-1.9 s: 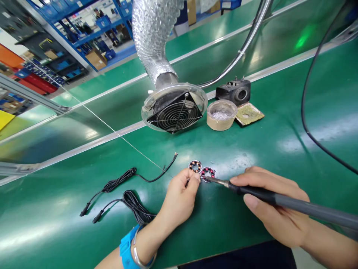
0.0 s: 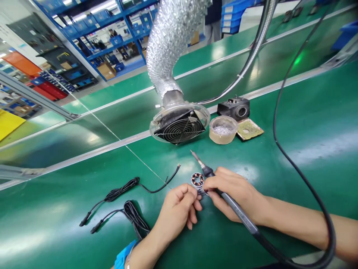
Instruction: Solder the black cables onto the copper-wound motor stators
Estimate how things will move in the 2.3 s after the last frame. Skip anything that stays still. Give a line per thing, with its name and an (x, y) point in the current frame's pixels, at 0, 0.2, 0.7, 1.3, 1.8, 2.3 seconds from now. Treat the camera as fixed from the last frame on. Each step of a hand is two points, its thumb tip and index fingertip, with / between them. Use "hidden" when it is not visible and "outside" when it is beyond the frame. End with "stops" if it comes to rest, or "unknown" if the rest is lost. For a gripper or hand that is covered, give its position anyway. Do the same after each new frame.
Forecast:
soldering iron: (227, 198) (226, 196) (227, 208) (226, 214) (235, 209) (216, 191)
red-wound motor stator: (208, 189) (207, 192) hidden hidden (238, 248) (238, 248)
left hand: (199, 188)/(200, 199) (201, 194)/(199, 204) (205, 201)/(207, 216) (203, 217)/(207, 220) (181, 176)/(188, 181) (191, 182)/(189, 191)
right hand: (214, 193)/(205, 192) (214, 193)/(205, 191) (213, 205)/(202, 200) (214, 208)/(202, 204) (219, 205)/(209, 197) (204, 193)/(196, 179)

